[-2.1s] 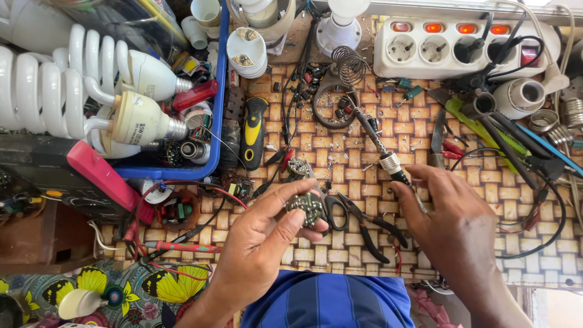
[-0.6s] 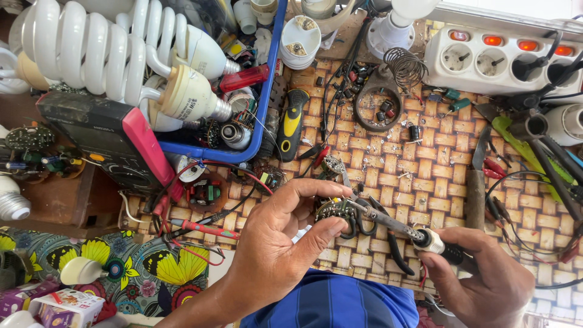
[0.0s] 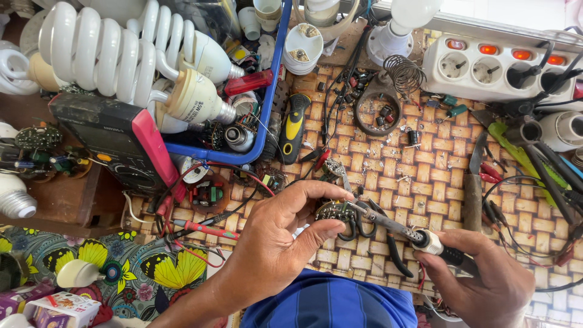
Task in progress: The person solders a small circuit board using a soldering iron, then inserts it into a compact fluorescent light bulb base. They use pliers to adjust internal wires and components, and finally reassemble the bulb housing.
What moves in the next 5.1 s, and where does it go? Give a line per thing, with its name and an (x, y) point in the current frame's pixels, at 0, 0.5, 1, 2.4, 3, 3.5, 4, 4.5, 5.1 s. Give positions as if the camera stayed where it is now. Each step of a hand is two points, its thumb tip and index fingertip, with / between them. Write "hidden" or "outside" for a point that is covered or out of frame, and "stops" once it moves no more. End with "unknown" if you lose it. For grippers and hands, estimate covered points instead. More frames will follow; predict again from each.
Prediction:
soldering iron with black handle and white collar: (426, 241) (427, 241) (429, 241) (434, 244) stops
small round circuit board with white spiral bulb tube: (334, 212) (332, 212) (330, 212) (322, 213) (322, 215) (326, 218) (325, 223) stops
left hand: (341, 225)/(345, 196) (338, 223)/(342, 196) (339, 223)/(343, 199) (322, 232)/(345, 186) (323, 233)/(339, 188) (327, 237)/(342, 195) (325, 242)/(342, 200) stops
right hand: (418, 254)/(445, 239) (417, 253)/(445, 238) (418, 253)/(445, 237) (423, 253)/(456, 239) (426, 254)/(458, 240) (421, 254)/(453, 239) (421, 253)/(456, 237) (425, 254)/(458, 238) (426, 255)/(462, 238)

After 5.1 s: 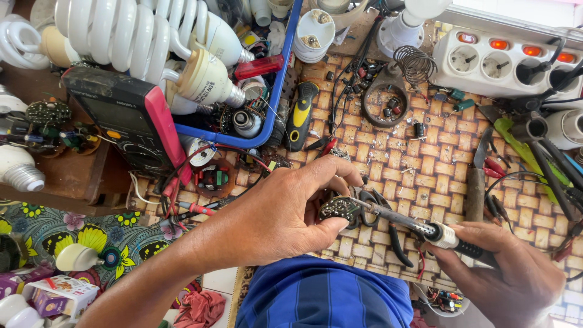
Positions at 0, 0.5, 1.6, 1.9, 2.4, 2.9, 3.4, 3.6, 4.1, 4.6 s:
small round circuit board with white spiral bulb tube: (338, 208) (338, 207) (337, 188) (340, 193) (341, 200) (342, 199) (343, 199) (344, 199) (339, 195) (336, 192)
left hand: (334, 223)/(358, 186) (336, 223)/(357, 185) (346, 200)/(352, 173) (344, 205)/(353, 177) (348, 213)/(356, 184) (345, 212)/(354, 184) (346, 211)/(356, 185) (346, 211)/(352, 187) (345, 208)/(351, 184) (339, 204)/(351, 181)

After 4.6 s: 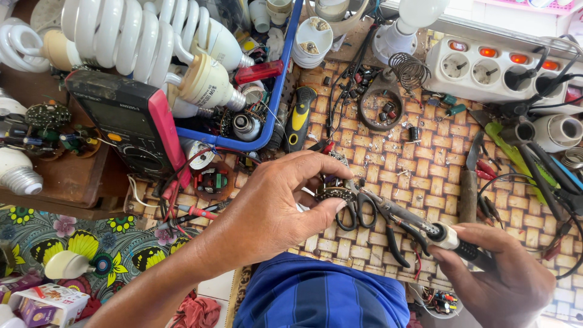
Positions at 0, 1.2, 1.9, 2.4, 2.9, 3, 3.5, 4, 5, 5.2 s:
small round circuit board with white spiral bulb tube: (334, 191) (331, 198) (334, 199) (336, 199) (336, 201) (335, 201) (334, 204) (333, 205) stops
left hand: (337, 203)/(349, 181) (335, 208)/(346, 188) (344, 218)/(352, 186) (343, 214)/(343, 192) (344, 215)/(348, 191) (344, 216)/(349, 193) (342, 219)/(348, 194) (342, 220)/(345, 194) (339, 221)/(345, 196) (337, 220)/(342, 198)
right hand: (434, 248)/(461, 229) (422, 245)/(457, 231) (422, 246)/(455, 234) (435, 249)/(461, 234) (430, 249)/(454, 231) (429, 249)/(453, 233) (420, 251)/(453, 235) stops

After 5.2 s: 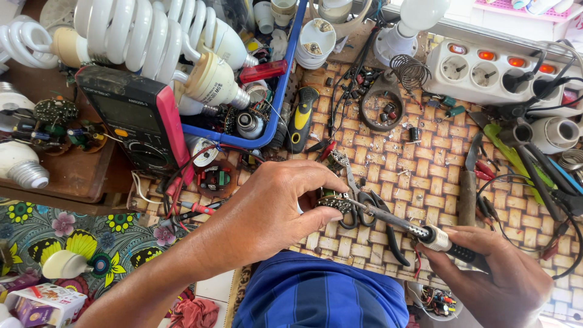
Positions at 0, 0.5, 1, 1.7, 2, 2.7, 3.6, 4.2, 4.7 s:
small round circuit board with white spiral bulb tube: (332, 200) (331, 198) (335, 190) (331, 185) (336, 188) stops
left hand: (340, 214)/(345, 192) (336, 213)/(342, 188) (345, 203)/(350, 180) (339, 202)/(337, 167) (335, 204)/(349, 170) (331, 207)/(351, 169) (331, 205)/(352, 165) (328, 206)/(355, 170) (327, 204)/(355, 171)
right hand: (418, 244)/(455, 234) (418, 250)/(451, 233) (430, 247)/(458, 229) (425, 245)/(454, 228) (424, 243)/(453, 228) stops

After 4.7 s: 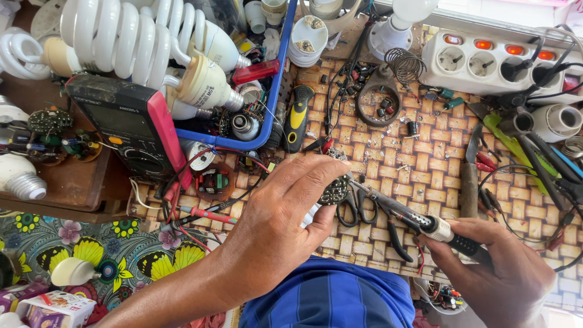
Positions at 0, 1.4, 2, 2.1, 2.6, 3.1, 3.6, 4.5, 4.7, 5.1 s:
soldering iron with black handle and white collar: (437, 229) (444, 231) (444, 234) (444, 233) (433, 233) (431, 231) (433, 231) (436, 235) (439, 241) (436, 235)
left hand: (322, 204)/(348, 169) (345, 231)/(351, 180) (336, 225)/(347, 174) (335, 222)/(347, 176) (328, 208)/(336, 170) (326, 210)/(339, 173) (323, 205)/(343, 175) (315, 205)/(346, 170) (320, 208)/(350, 171) (320, 210)/(344, 172)
right hand: (425, 235)/(457, 227) (437, 241)/(462, 224) (438, 243)/(462, 226) (435, 241)/(460, 226) (426, 242)/(453, 228) (422, 244)/(451, 227) (423, 241)/(456, 227) (425, 242)/(463, 230) (427, 249)/(463, 233) (424, 249)/(455, 230)

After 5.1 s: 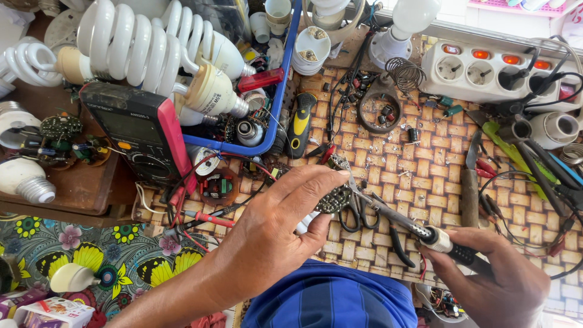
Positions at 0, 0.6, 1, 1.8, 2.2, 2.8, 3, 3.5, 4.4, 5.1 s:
soldering iron with black handle and white collar: (435, 239) (433, 238) (436, 238) (431, 238) (429, 238) (427, 243) (426, 244) (427, 242) (420, 241) (422, 245)
small round circuit board with white spiral bulb tube: (334, 199) (335, 201) (329, 199) (326, 196) (330, 190) (330, 196) (326, 196) (323, 190) (324, 191) (327, 195)
left hand: (321, 213)/(345, 176) (324, 216)/(345, 180) (323, 219)/(338, 177) (329, 218)/(326, 179) (327, 219)/(336, 167) (336, 215)/(335, 176) (335, 219)/(327, 176) (323, 222)/(330, 167) (327, 212)/(325, 172) (329, 215)/(330, 176)
right hand: (424, 253)/(454, 234) (423, 252)/(453, 235) (425, 251)/(451, 233) (422, 249)/(448, 234) (423, 246)/(446, 233) (422, 250)/(447, 231) (426, 261)/(442, 234) (422, 249)/(449, 231) (413, 253)/(438, 238) (416, 254)/(441, 236)

